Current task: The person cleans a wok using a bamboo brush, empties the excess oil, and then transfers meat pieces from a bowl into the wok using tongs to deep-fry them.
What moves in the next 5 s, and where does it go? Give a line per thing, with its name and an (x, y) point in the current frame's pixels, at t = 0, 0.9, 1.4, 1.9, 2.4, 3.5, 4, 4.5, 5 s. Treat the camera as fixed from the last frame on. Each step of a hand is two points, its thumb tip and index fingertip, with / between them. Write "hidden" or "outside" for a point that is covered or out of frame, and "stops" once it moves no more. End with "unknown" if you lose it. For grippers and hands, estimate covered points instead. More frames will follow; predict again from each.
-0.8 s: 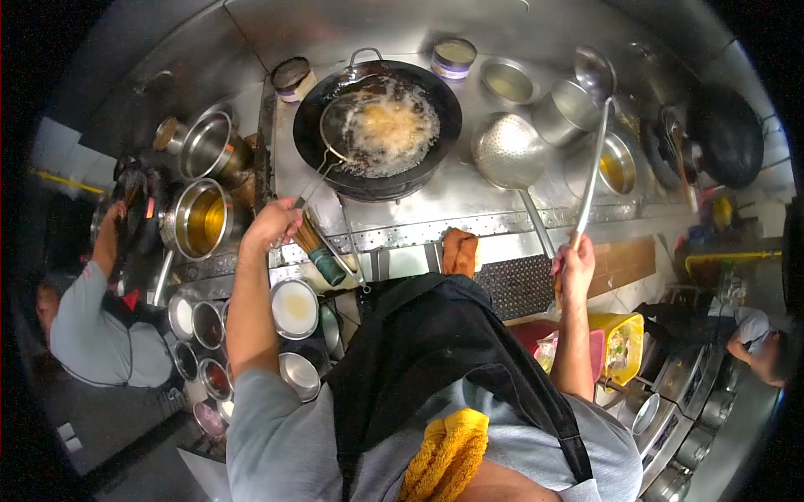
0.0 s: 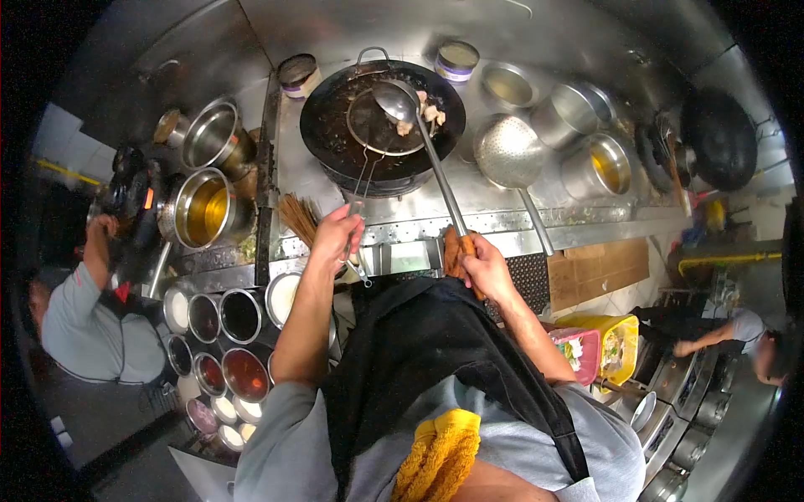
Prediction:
wire mesh strainer: (379, 134) (376, 141) (362, 143) (353, 129) (361, 125) (359, 132) (340, 137) (331, 116) (227, 114)
long steel ladle with wooden grip: (436, 166) (524, 165) (534, 171) (520, 168) (511, 168) (460, 165) (455, 170) (472, 168) (630, 178)
meat pieces: (425, 114) (385, 118) (390, 124) (405, 121) (405, 121) (383, 130) (377, 138) (381, 133) (381, 133)
left hand: (357, 215)/(361, 214) (361, 237)/(352, 221) (342, 241)/(345, 238) (313, 231)/(319, 219) (334, 199)/(325, 185) (337, 220)/(340, 217) (324, 228)/(328, 223) (308, 207)/(306, 193) (251, 210)/(245, 195)
right hand: (463, 255)/(458, 239) (537, 256)/(534, 239) (549, 270)/(546, 249) (528, 270)/(526, 251) (514, 274)/(511, 260) (485, 259)/(479, 244) (479, 264)/(472, 245) (487, 261)/(488, 240) (601, 223)/(606, 220)

